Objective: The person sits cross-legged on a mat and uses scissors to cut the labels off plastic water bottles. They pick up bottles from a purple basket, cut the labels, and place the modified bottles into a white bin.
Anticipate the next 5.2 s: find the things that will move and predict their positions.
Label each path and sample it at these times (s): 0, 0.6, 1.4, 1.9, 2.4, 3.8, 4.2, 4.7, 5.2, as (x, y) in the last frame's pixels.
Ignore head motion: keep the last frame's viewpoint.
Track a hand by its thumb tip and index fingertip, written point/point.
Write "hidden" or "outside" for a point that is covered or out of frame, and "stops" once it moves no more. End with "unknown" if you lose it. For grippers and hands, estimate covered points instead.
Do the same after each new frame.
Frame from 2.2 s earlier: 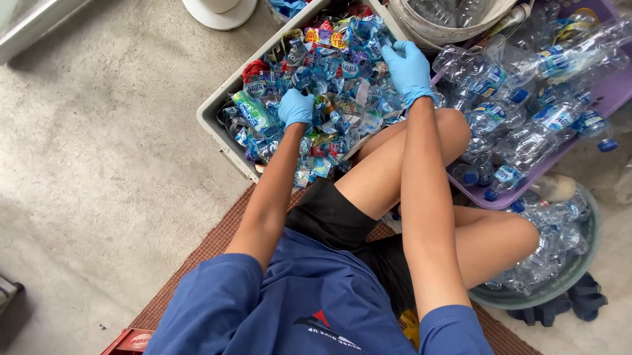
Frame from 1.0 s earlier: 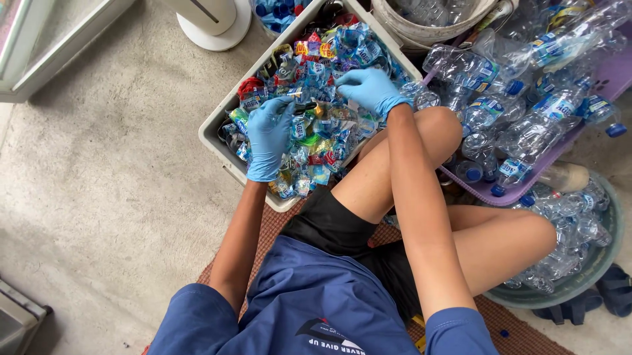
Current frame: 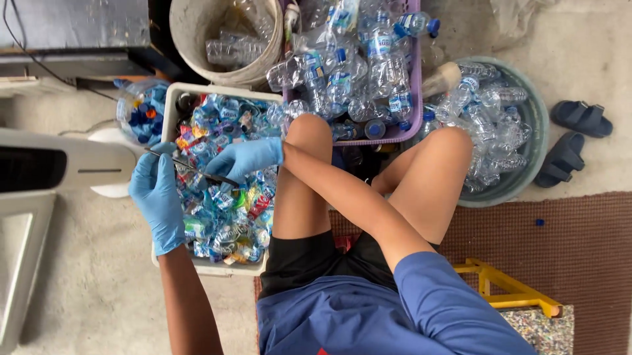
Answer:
black-handled scissors: (197, 172) (420, 90) (394, 113) (363, 123) (359, 123) (360, 124) (357, 124) (358, 123) (363, 126)
clear plastic water bottle: (299, 69) (303, 66) (348, 52) (333, 57) (334, 56) (329, 59) (331, 63) (325, 60) (326, 59)
blue bottle cap: (341, 55) (338, 54) outside outside outside (319, 6) (327, 10) (315, 8) (315, 2)
left hand: (166, 151)/(167, 145) (315, 72)/(310, 58) (355, 44)/(340, 32) (333, 65)/(325, 47) (337, 69)/(324, 56) (323, 68)/(316, 52) (330, 73)/(325, 53) (321, 75)/(314, 57) (322, 69)/(314, 49)
right hand: (222, 189)/(203, 179) (418, 83)/(411, 74) (391, 114)/(389, 96) (355, 132)/(353, 115) (353, 131)/(351, 115) (357, 134)/(350, 125) (353, 134)/(349, 123) (355, 133)/(351, 122) (358, 132)/(351, 127)

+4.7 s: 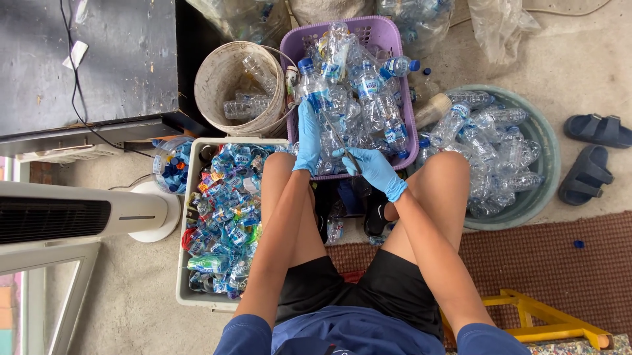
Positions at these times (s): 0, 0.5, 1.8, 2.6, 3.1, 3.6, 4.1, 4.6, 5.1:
blue bottle cap: (305, 64) (303, 60) (312, 62) (317, 65) (320, 65) (323, 66) stops
left hand: (313, 116)/(306, 102) (311, 110)/(304, 95) (317, 112)/(315, 98) (318, 114)/(317, 99) (319, 115)/(319, 100) (321, 115)/(321, 101) stops

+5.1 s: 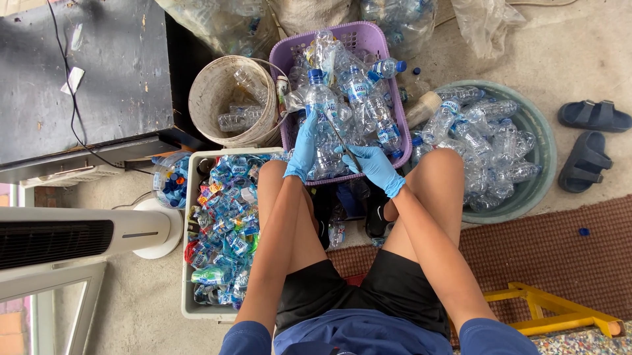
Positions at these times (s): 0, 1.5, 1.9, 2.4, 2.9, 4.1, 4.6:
black-handled scissors: (345, 148) (347, 145) (350, 144) (297, 136) (248, 228) (243, 246) (243, 246)
clear plastic water bottle: (323, 113) (334, 121) (328, 117) (240, 166) (247, 307) (232, 280) (212, 287)
blue bottle cap: (316, 74) (335, 81) (325, 75) (206, 127) (208, 303) hidden hidden
left hand: (318, 118)/(317, 106) (332, 124)/(329, 111) (325, 119)/(320, 108) (229, 163)/(228, 155) (237, 310)/(228, 301) (236, 294)/(213, 275) (232, 295)/(202, 290)
right hand: (341, 160)/(339, 148) (343, 156)/(341, 146) (341, 153)/(342, 141) (308, 155)/(301, 138) (251, 228)/(250, 226) (216, 247)/(222, 250) (233, 246)/(240, 247)

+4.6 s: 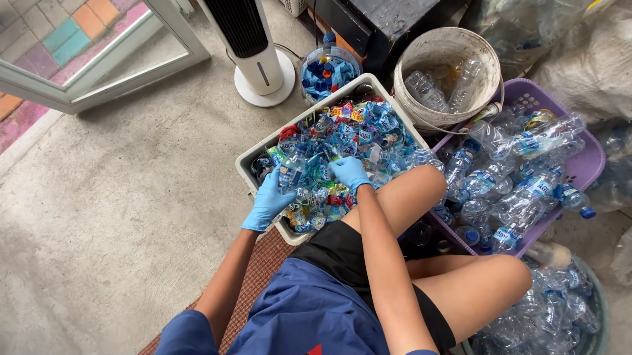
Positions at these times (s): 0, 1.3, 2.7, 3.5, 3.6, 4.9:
clear plastic water bottle: (290, 170) (303, 144) (301, 196) (297, 198) (302, 196) hidden
blue bottle cap: hidden (332, 129) (337, 154) (323, 88) hidden hidden
left hand: (296, 191)/(282, 163) (308, 162)/(307, 132) (304, 194)/(306, 192) (301, 187)/(306, 189) (305, 178)/(308, 180) (347, 176)/(340, 183)
right hand: (328, 162)/(329, 168) (331, 160)/(333, 161) (341, 143)/(342, 165) (319, 87)/(331, 102) (321, 113)/(327, 128) (395, 126)/(395, 138)

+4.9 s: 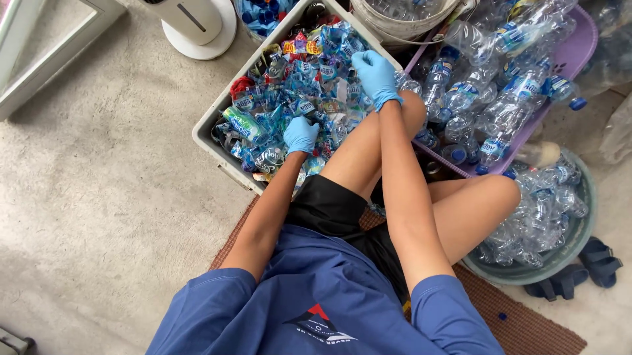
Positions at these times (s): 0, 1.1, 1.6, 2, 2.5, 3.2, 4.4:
black-handled scissors: (308, 116) (296, 101) (308, 81) (358, 55) (501, 107) (577, 94) (527, 164)
clear plastic water bottle with blue label: (439, 75) (439, 75) (439, 75) (439, 75) (439, 75) (446, 74) (527, 113)
left hand: (316, 122)/(310, 131) (295, 110)/(297, 113) (306, 88)/(303, 81) (352, 65)/(352, 59) (496, 95)/(499, 87) (478, 107)/(485, 73) (568, 113)/(542, 103)
right hand: (354, 53)/(357, 68) (338, 85)/(339, 93) (319, 90)/(317, 87) (361, 74)/(355, 66) (484, 111)/(509, 92) (552, 93)/(557, 89) (539, 154)/(533, 147)

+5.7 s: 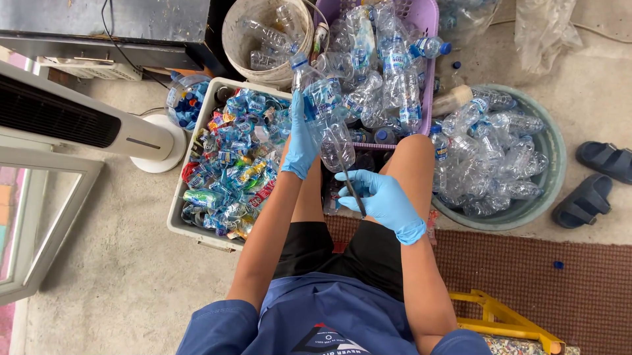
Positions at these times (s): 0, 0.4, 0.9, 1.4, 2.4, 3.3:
black-handled scissors: (353, 192) (351, 186) (353, 179) (359, 174) (366, 170) (367, 176)
clear plastic water bottle with blue label: (324, 113) (327, 114) (330, 120) (333, 124) (341, 136) (339, 132)
left hand: (297, 87)/(298, 92) (308, 81)/(309, 98) (317, 93)/(321, 101) (323, 102)/(305, 107) (341, 122)/(324, 106) (329, 106)/(325, 99)
right hand: (338, 203)/(338, 179) (332, 191)/(333, 180) (336, 184)/(337, 176) (343, 185)/(349, 177) (351, 186)/(356, 179) (353, 189)/(357, 184)

